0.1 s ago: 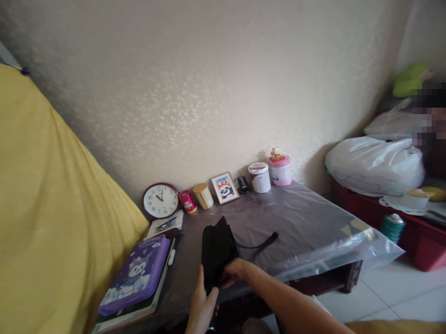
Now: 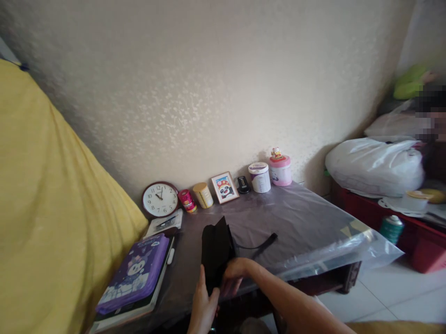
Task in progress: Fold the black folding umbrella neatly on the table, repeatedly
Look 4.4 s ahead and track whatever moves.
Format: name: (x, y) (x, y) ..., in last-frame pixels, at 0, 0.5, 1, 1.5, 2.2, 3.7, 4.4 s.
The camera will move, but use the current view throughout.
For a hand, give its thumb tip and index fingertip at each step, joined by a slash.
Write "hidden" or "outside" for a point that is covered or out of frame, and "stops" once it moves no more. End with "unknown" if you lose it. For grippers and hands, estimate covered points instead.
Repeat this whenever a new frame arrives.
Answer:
right hand: (215, 284)/(220, 288) (239, 223)/(238, 227) (235, 238)/(236, 235) (216, 235)/(215, 229) (203, 245)/(202, 246) (207, 232)/(204, 230) (196, 267)/(199, 271)

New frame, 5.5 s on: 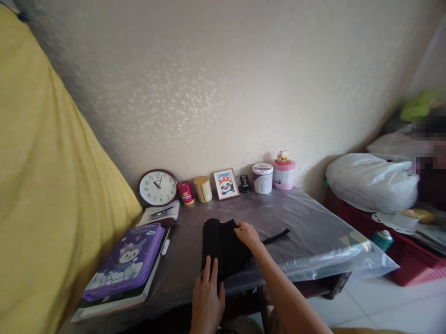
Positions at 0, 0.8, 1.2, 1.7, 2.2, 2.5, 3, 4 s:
left hand: (216, 281)/(217, 259) (217, 281)/(216, 259) (217, 282)/(216, 264) (216, 282)/(214, 268) (215, 280)/(215, 269) (217, 281)/(218, 263) (217, 280)/(218, 260) (217, 280)/(219, 259)
right hand: (237, 229)/(237, 228) (231, 236)/(229, 234) (216, 235)/(215, 234) (207, 238)/(207, 241) (209, 250)/(202, 247) (205, 254)/(199, 254) (208, 242)/(205, 243) (236, 235)/(232, 231)

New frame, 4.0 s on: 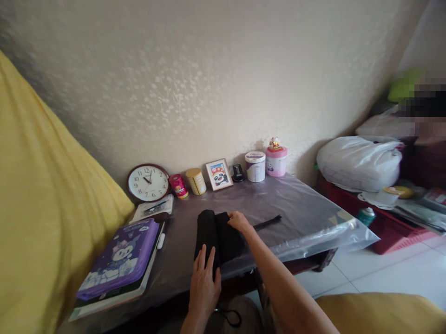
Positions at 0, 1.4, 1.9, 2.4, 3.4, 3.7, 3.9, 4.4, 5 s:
black folding umbrella: (213, 242) (211, 247) (212, 244) (211, 240) (214, 228) stops
left hand: (214, 267)/(214, 248) (207, 271)/(214, 275) (214, 264)/(223, 265) (229, 255)/(226, 263) (219, 243)/(230, 249) (220, 248)/(231, 247) (224, 249)/(232, 252) (231, 250)/(224, 247) (232, 251)/(231, 253)
right hand: (231, 223)/(227, 220) (206, 231)/(213, 220) (207, 229)/(215, 218) (205, 222)/(214, 211) (215, 207)/(219, 202) (214, 207)/(217, 203) (213, 208)/(217, 202) (210, 211)/(217, 201) (213, 208)/(217, 202)

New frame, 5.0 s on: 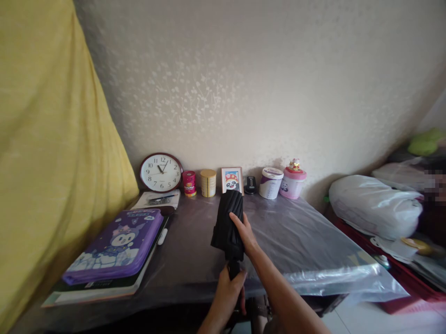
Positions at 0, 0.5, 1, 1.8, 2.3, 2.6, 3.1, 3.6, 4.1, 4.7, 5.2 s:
black folding umbrella: (229, 233) (233, 235) (234, 237) (233, 240) (234, 241) (233, 243) (234, 242) (232, 242) (234, 245) (233, 245) (226, 252)
left hand: (247, 268)/(242, 270) (244, 267)/(246, 274) (245, 268)/(242, 271) (246, 268)/(241, 268) (243, 266)/(241, 266) (246, 269)/(228, 254) (245, 270)/(243, 274) (241, 270)/(223, 255) (249, 274)/(244, 284) (236, 260)/(223, 246) (235, 259)/(223, 243)
right hand: (232, 214)/(234, 210) (235, 212)/(233, 212) (233, 214)/(236, 213) (232, 215)/(234, 214) (234, 213)/(234, 214) (230, 217)/(236, 215) (234, 213)/(231, 217) (228, 218)/(234, 215) (230, 216)/(230, 220) (229, 219)/(233, 218) (219, 231)/(229, 216)

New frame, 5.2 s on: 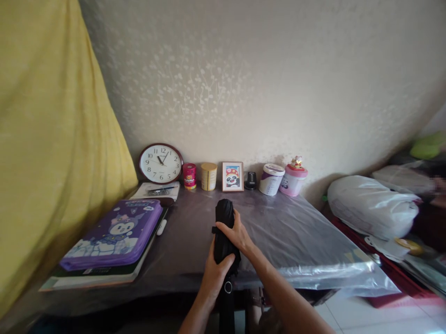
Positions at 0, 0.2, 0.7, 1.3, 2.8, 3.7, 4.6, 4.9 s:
black folding umbrella: (225, 245) (225, 244) (222, 246) (214, 240) (229, 239) (231, 245) (222, 241) (223, 240)
left hand: (235, 252)/(223, 236) (235, 253)/(223, 235) (230, 253)/(220, 237) (220, 247)/(210, 227) (234, 257)/(220, 232) (233, 249)/(234, 251) (223, 243)/(224, 245) (220, 242)/(225, 247)
right hand: (219, 224)/(230, 210) (219, 225)/(225, 209) (219, 231)/(217, 230) (225, 228)/(225, 229) (224, 215)/(233, 211) (242, 207)/(240, 207) (235, 216)/(231, 212) (240, 212)/(236, 213)

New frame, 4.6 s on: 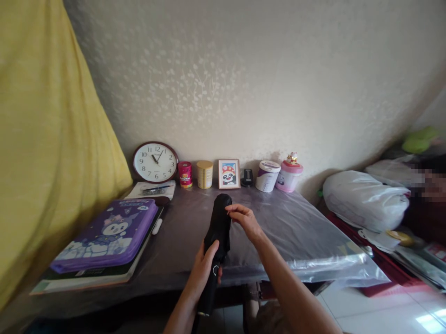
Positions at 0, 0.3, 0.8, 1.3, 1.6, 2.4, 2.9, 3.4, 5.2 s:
black folding umbrella: (217, 238) (218, 237) (220, 236) (220, 234) (220, 229) (217, 240) (220, 241) (219, 240) (251, 207)
left hand: (218, 240)/(220, 242) (215, 239)/(220, 244) (213, 239)/(224, 251) (210, 235)/(229, 260) (211, 249)/(196, 239) (206, 267)/(191, 252) (195, 274)/(202, 244) (188, 273)/(202, 239) (229, 236)/(226, 241)
right hand: (230, 213)/(226, 209) (235, 209)/(232, 210) (228, 223)/(222, 215) (230, 222)/(226, 222) (227, 222)/(224, 220) (241, 227)/(236, 218) (241, 221)/(233, 217) (248, 220)/(239, 219) unknown

